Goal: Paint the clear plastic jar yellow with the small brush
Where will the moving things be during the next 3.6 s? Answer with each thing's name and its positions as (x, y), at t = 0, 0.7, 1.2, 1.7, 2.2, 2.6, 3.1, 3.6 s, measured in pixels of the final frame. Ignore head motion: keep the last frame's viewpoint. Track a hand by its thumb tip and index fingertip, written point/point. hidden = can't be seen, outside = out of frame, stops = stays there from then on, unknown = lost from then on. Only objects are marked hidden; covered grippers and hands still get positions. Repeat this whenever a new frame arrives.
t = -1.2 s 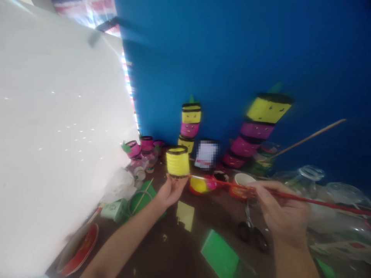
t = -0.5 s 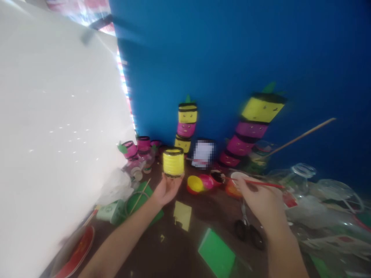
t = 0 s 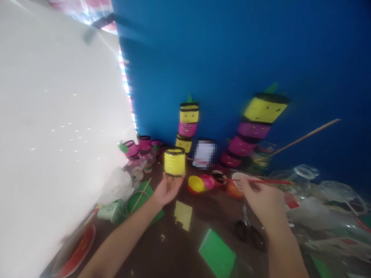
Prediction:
red-handled paintbrush: (258, 181) (284, 187) (260, 186) (256, 185) (255, 184) (279, 184) (246, 180) (275, 183)
right hand: (241, 178)/(239, 182) (258, 177)/(258, 177) (246, 181)/(246, 181) (242, 181)/(241, 180) (244, 181)/(244, 180) (258, 176)/(259, 177) (233, 177)/(233, 182) (256, 176)/(256, 178)

